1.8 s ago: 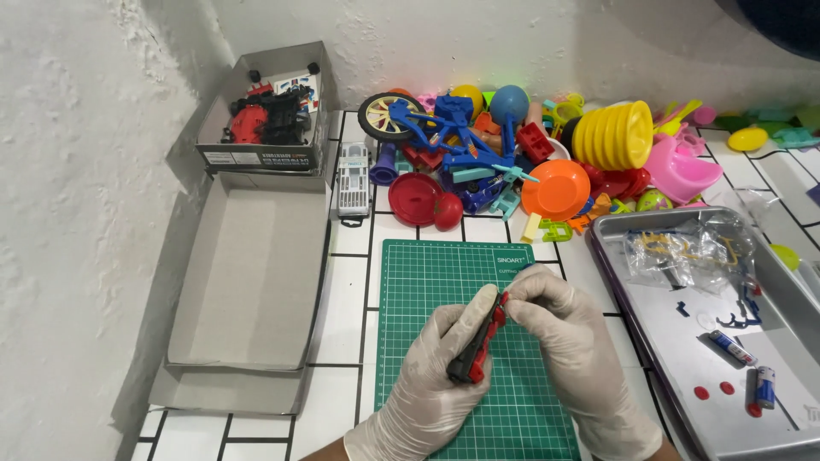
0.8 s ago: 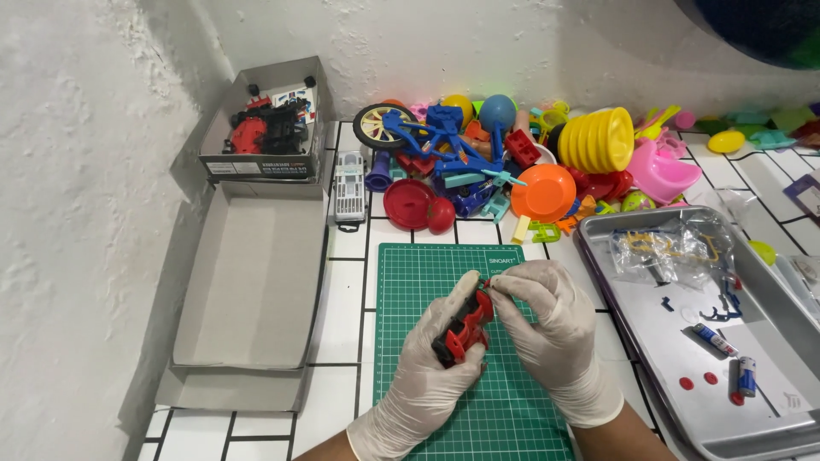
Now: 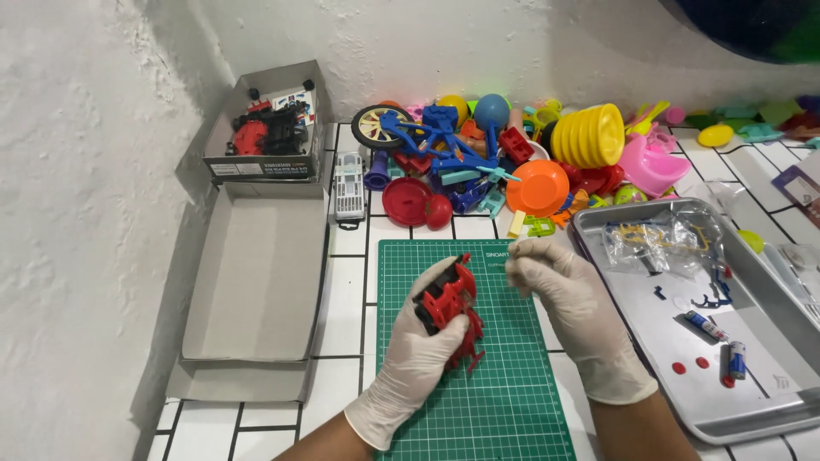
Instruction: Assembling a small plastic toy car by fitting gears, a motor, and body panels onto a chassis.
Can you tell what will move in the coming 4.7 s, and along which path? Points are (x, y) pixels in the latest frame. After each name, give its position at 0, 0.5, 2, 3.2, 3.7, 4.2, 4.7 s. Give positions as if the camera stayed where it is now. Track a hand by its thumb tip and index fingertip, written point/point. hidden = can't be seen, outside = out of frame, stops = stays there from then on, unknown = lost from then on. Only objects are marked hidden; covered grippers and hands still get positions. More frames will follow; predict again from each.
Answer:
red and black toy car: (451, 307) (461, 335) (466, 346) (471, 357) stops
small red roller ring: (679, 368) (679, 368) (466, 284) (461, 296) (464, 298) stops
left hand: (468, 320)/(454, 264) (467, 320)/(471, 295) (493, 344)/(487, 309) (486, 346)/(494, 313) (487, 344)/(504, 311) (487, 348)/(493, 324) (487, 351)/(492, 327)
right hand: (521, 262)/(509, 252) (717, 330)/(712, 345) (466, 289)/(455, 269) (468, 297)/(454, 293) (469, 297)/(455, 295) stops

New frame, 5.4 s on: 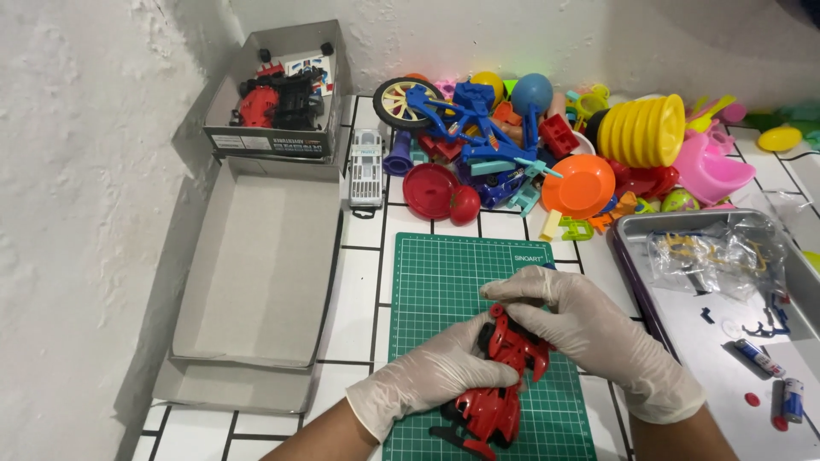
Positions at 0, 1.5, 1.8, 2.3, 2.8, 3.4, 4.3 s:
red and black toy car: (498, 380) (505, 378) (500, 373) (501, 371) (502, 367) (497, 368) (469, 342)
small red roller ring: (496, 310) (495, 306) (488, 302) (485, 300) (486, 297) (483, 297) (456, 273)
small blue and white tube: (792, 401) (792, 401) (792, 401) (806, 401) (724, 430) stops
white paper card: (794, 378) (794, 378) (794, 378) (803, 373) (818, 388) (810, 372) (807, 391)
left hand: (519, 374)/(530, 334) (529, 371)/(533, 311) (518, 363)/(519, 309) (518, 360)/(519, 307) (518, 358)/(522, 305) (515, 356)/(521, 305) (506, 342)/(494, 298)
right hand: (507, 310)/(482, 298) (782, 456)/(757, 427) (736, 450)/(719, 434) (801, 419)/(789, 369) outside/(809, 402) (792, 400)/(775, 404) (496, 262)/(496, 243)

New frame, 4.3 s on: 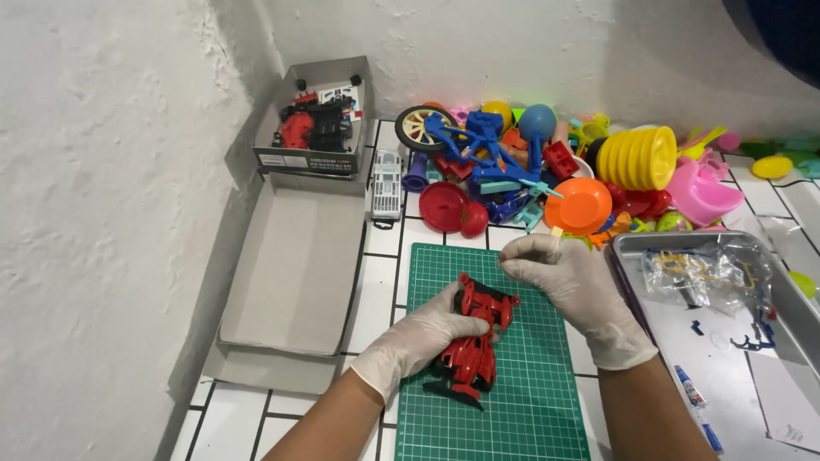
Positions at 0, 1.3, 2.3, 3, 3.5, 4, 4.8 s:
red and black toy car: (474, 338) (485, 336) (489, 332) (483, 327) stops
small red roller ring: (464, 278) (466, 283) (470, 280) (469, 287) (469, 292) stops
left hand: (506, 338)/(497, 302) (490, 316)/(480, 283) (497, 320)/(482, 277) (497, 312)/(475, 261) stops
right hand: (499, 270)/(500, 253) (511, 273)/(509, 263) (502, 287)/(502, 280) (483, 293)/(481, 287) stops

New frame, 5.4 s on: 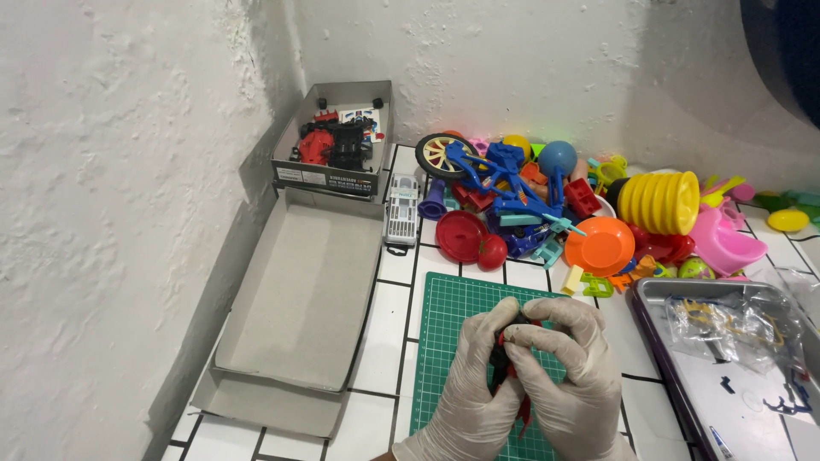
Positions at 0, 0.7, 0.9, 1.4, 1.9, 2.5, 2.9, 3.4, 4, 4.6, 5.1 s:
red and black toy car: (509, 369) (508, 367) (508, 366) (508, 359) (510, 350) (509, 352) (511, 350) (513, 355) (513, 352) (514, 341) (509, 339)
left hand: (525, 358)/(510, 304) (527, 355)/(508, 303) (527, 356)/(512, 304) (528, 356)/(512, 308) (529, 354)/(510, 303) (528, 358)/(511, 311) (526, 359)/(511, 306) (526, 362)/(514, 313) (529, 363)/(514, 314) (514, 361)/(522, 321) (514, 354)/(522, 314)
right hand: (513, 338)/(515, 332) (511, 341)/(516, 329) (514, 340)/(515, 334) (516, 342)/(516, 335) (512, 336)/(521, 330) (521, 344)/(520, 335) (522, 347)/(533, 329) (518, 349)/(527, 344) (523, 349)/(524, 345) (528, 374)/(524, 371) (536, 371)/(533, 369)

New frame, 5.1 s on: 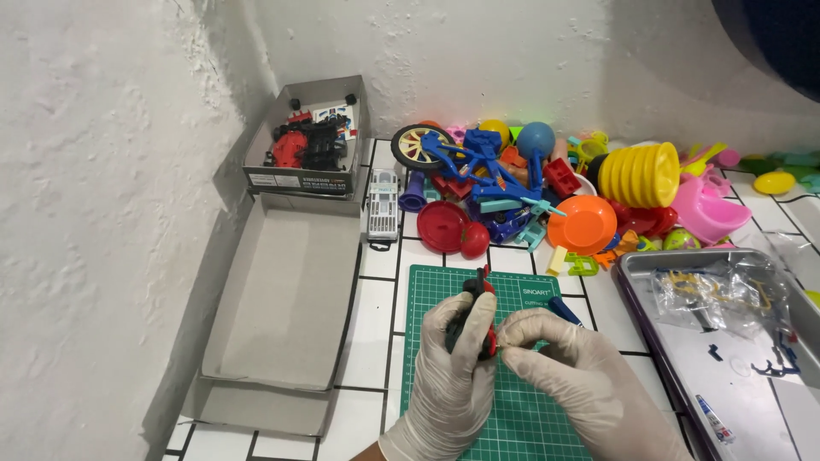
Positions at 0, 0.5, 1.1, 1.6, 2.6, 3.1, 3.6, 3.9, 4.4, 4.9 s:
red and black toy car: (477, 327) (477, 329) (477, 328) (484, 350) (471, 342) (488, 362) (485, 358) stops
small red roller ring: hidden hidden hidden (446, 304) (432, 287) (464, 298) stops
left hand: (484, 341)/(485, 301) (483, 340)/(469, 293) (485, 339)/(473, 296) (488, 336)/(457, 281) (463, 312)/(460, 287) (494, 331)/(494, 301) (491, 329)/(488, 297) (487, 328)/(481, 295) (492, 332)/(479, 299) (487, 332)/(475, 304)
right hand: (506, 355)/(505, 353) (483, 338)/(486, 331) (483, 340)/(484, 335) (544, 322)/(538, 296) (543, 293)/(529, 278) (516, 331)/(499, 266) (538, 303)/(543, 282) (690, 333)/(660, 345) (773, 444)/(759, 409) (790, 399)/(780, 391)

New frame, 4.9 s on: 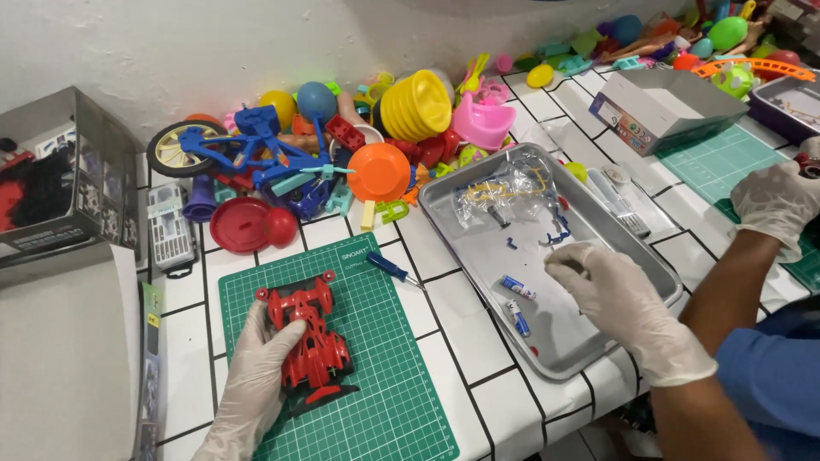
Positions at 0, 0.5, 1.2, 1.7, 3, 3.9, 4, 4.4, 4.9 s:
red and black toy car: (309, 343) (304, 342) (311, 331) (258, 322) stops
small red roller ring: (263, 295) (255, 298) (257, 296) (188, 299) (198, 293) (196, 292) (190, 294) (196, 293) (199, 294)
small red roller ring: (534, 350) (526, 341) (479, 344) (332, 332) (318, 351) (314, 348) (321, 340) stops
left hand: (301, 318)/(291, 293) (295, 319)/(284, 296) (304, 315)/(290, 289) (229, 298)/(226, 283) (240, 296)/(236, 285) stops
right hand: (548, 268)/(548, 262) (535, 348)/(529, 335) (488, 351)/(481, 339) (338, 340)/(330, 319) (330, 353)/(314, 339) (327, 361)/(311, 336) (334, 355)/(346, 355) (371, 318)/(365, 320) (575, 294)/(596, 299)

